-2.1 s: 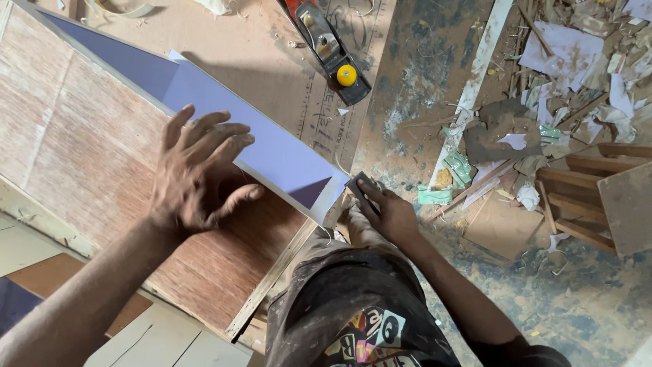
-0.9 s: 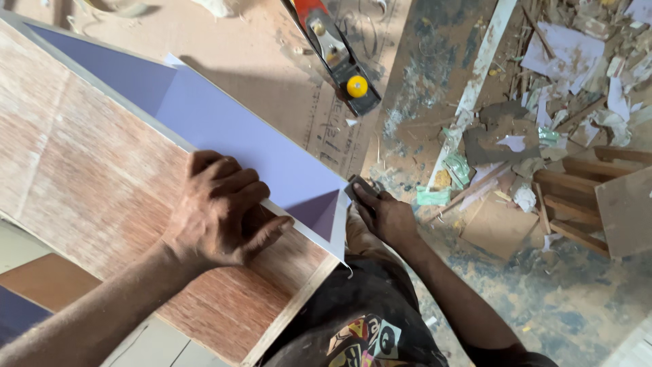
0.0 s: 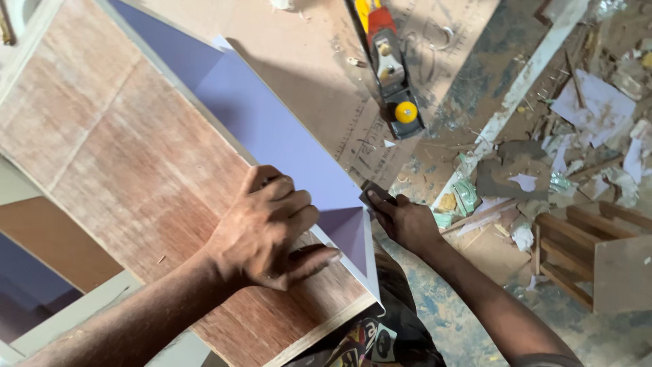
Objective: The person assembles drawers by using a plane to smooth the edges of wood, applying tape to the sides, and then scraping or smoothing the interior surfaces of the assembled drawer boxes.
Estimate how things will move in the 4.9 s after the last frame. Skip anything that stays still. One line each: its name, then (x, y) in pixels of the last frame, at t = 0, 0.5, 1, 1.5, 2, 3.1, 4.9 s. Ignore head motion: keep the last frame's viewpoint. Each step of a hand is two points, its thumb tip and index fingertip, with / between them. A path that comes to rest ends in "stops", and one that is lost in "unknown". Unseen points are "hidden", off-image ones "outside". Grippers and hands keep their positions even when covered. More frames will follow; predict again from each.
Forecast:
plywood drawer box with lavender interior: (188, 173) (176, 174) (174, 180) (164, 173) (171, 189) (219, 203) (192, 193)
flat steel plane blade: (376, 197) (347, 159) (346, 170) (293, 124) (285, 102) (328, 141) (319, 72)
left hand: (336, 254)/(306, 225) (335, 254)/(300, 228) (333, 256)/(306, 226) (330, 256)/(306, 227) (324, 248)/(298, 222) outside (243, 14)/outside
right hand: (369, 208)/(364, 185) (351, 185)/(347, 165) (333, 176)/(326, 151) (304, 145)/(294, 126) (298, 125)/(288, 101) (337, 158)/(333, 125) (323, 91)/(317, 65)

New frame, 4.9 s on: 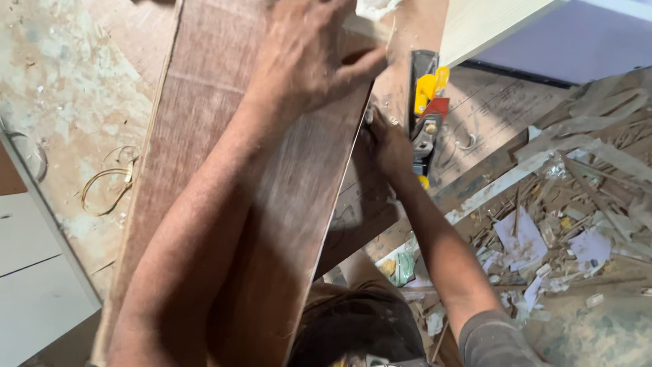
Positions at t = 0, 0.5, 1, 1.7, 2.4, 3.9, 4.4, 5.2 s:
plywood drawer box with lavender interior: (250, 173) (258, 169) (241, 203) (304, 273) (299, 252) (329, 239) (347, 229) (331, 218)
flat steel plane blade: (371, 120) (381, 119) (385, 137) (385, 243) (391, 241) (417, 230) (415, 227) (410, 241)
left hand: (390, 65)/(360, 11) (396, 84)/(370, 37) (401, 124)/(389, 67) (458, 269)/(433, 224) (436, 254)/(422, 235) (440, 252)/(430, 231) (442, 257)/(437, 244) (425, 138)/(411, 130)
right hand: (366, 137)/(372, 114) (372, 135)/(381, 110) (370, 156)/(385, 132) (376, 252)/(397, 235) (380, 250)/(394, 232) (418, 246)/(418, 219) (416, 246)/(416, 217) (405, 258)/(407, 233)

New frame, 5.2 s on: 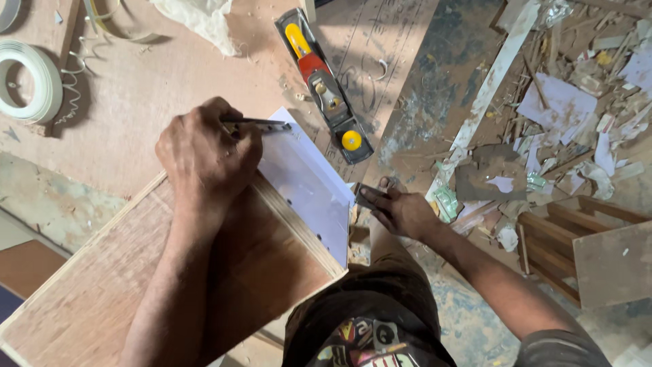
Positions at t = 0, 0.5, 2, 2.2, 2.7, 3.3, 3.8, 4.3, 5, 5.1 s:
plywood drawer box with lavender interior: (194, 250) (210, 247) (121, 332) (129, 324) (106, 304) (74, 203) (126, 188) (149, 188) (168, 183) (168, 183)
flat steel plane blade: (369, 197) (354, 185) (377, 200) (383, 205) (349, 210) (292, 199) (293, 267) (305, 263) (199, 235) (189, 235)
left hand: (245, 127)/(236, 125) (244, 135)/(235, 134) (253, 283)/(213, 236) (257, 336)/(227, 308) (157, 291)/(154, 264) (12, 103)/outside (142, 85)/(142, 69) (158, 129)/(170, 98) (72, 210)/(71, 197) outside
right hand: (374, 215)/(362, 191) (354, 199)/(345, 173) (377, 216)/(373, 182) (387, 221)/(372, 205) (345, 232)/(348, 208) (270, 222)/(308, 201) (259, 282)/(301, 282) (279, 277)/(309, 267) (196, 256)/(212, 234) (183, 250)/(196, 234)

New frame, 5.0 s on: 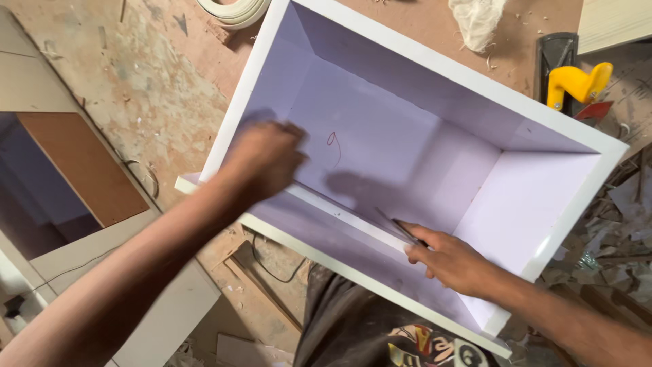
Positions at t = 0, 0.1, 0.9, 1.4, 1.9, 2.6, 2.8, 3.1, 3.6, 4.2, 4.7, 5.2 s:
plywood drawer box with lavender interior: (392, 168) (392, 168) (385, 154) (386, 153) (355, 150) (389, 150) (391, 143) (382, 135) (377, 129) (368, 129) (366, 126) (362, 127)
flat steel plane blade: (401, 229) (389, 225) (362, 211) (360, 217) (354, 210) (340, 205) (341, 204) (336, 195) (324, 193) (311, 189) (302, 185) (293, 181)
left hand: (299, 157)/(295, 140) (248, 133)/(237, 102) (212, 138)/(212, 133) (213, 137)/(214, 130) (263, 100)/(258, 100) (212, 137)/(213, 130) (214, 138)/(213, 132) (214, 136)/(215, 126) (213, 137)/(212, 121) (212, 137)/(212, 122) (213, 141)/(210, 120) (213, 145)/(211, 122)
right hand: (407, 255)/(405, 230) (391, 242)/(388, 223) (373, 225)/(374, 222) (369, 229)/(371, 226) (362, 222)/(362, 216) (350, 218)/(353, 211) (350, 218)/(354, 216) (345, 209)/(346, 201) (334, 206)/(337, 204) (321, 201)/(327, 208) (309, 195)/(315, 191) (299, 191)/(304, 185)

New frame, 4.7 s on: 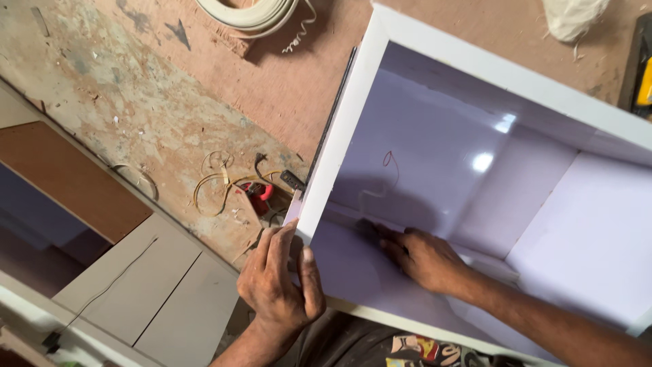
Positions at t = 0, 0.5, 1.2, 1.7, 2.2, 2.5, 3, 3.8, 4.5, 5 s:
plywood drawer box with lavender interior: (484, 199) (483, 204) (478, 193) (475, 189) (474, 199) (484, 202) (545, 269) (527, 225) stops
flat steel plane blade: (370, 230) (362, 231) (346, 222) (340, 219) (336, 220) (339, 214) (382, 159) outside outside (562, 246)
left hand: (304, 249)/(292, 220) (303, 252)/(292, 221) (301, 252)/(287, 217) (303, 250)/(288, 216) (301, 255)/(288, 221) (301, 251)/(289, 219) (307, 255)/(289, 226) (312, 195)/(318, 194) (369, 146)/(379, 136) (576, 310)/(574, 228)
right hand: (385, 246)/(382, 233) (377, 247)/(373, 231) (360, 237)/(353, 219) (350, 232)/(342, 212) (339, 227)/(330, 211) (344, 220)/(331, 207) (389, 180)/(385, 195) outside/(642, 337) (629, 317)/(594, 331) (523, 265)/(503, 255)

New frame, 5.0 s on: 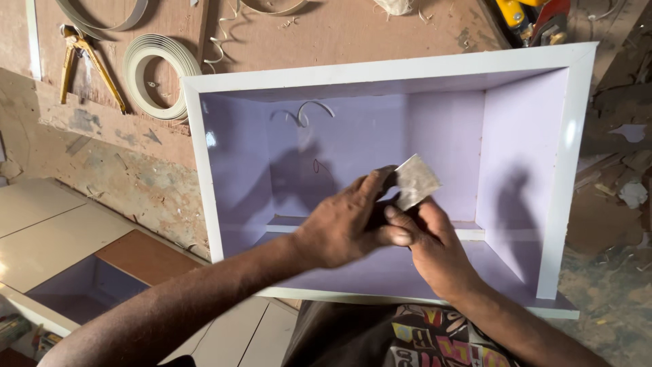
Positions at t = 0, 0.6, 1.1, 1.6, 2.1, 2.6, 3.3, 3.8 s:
plywood drawer box with lavender interior: (385, 183) (385, 183) (386, 165) (383, 166) (387, 162) (393, 152) (391, 155) (388, 157)
flat steel plane blade: (407, 187) (340, 226) (361, 227) (367, 225) (379, 230) (392, 226) (403, 229) (421, 236)
left hand: (402, 236)/(392, 167) (322, 240)/(337, 221) (353, 237)/(360, 224) (362, 232)/(362, 219) (374, 237)/(371, 224) (387, 237)/(383, 223) (402, 243)/(399, 225) (416, 242)/(414, 224)
right hand: (398, 215)/(388, 213) (509, 275)/(507, 253) (552, 255)/(564, 243) (534, 254)/(539, 244) (536, 241)/(543, 229) (533, 240)/(544, 226) (534, 245)/(543, 228) (536, 245)/(544, 228)

